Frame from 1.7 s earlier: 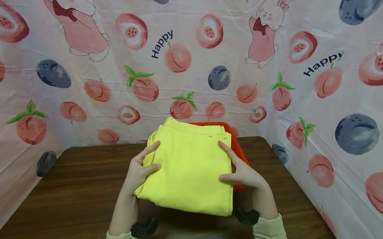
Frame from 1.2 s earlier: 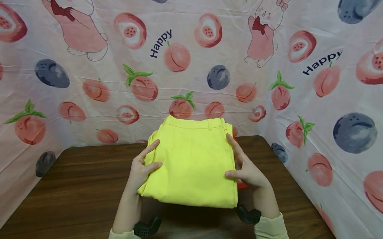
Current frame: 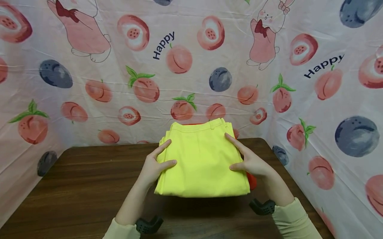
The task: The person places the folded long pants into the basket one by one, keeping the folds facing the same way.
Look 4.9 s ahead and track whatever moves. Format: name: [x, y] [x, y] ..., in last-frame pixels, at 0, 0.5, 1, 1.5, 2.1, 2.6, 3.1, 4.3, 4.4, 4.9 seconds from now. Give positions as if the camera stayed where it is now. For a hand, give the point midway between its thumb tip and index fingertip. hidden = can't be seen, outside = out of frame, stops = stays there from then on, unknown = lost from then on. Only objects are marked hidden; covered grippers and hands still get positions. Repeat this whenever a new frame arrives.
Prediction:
folded neon yellow pants: [201, 159] [207, 155] [212, 152] [212, 153] [212, 155] [212, 157] stops
left hand: [168, 150] [175, 146] [180, 145] [181, 147] [181, 150] stops
right hand: [220, 150] [224, 144] [225, 142] [224, 142] [224, 147] [224, 149] [224, 150] [219, 164] unknown

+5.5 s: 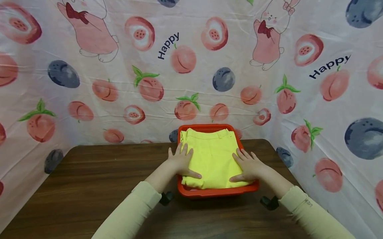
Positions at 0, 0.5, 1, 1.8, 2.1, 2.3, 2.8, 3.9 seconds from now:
left hand: [190, 162] [189, 150] [191, 144] unknown
right hand: [224, 165] [223, 152] [212, 142] unknown

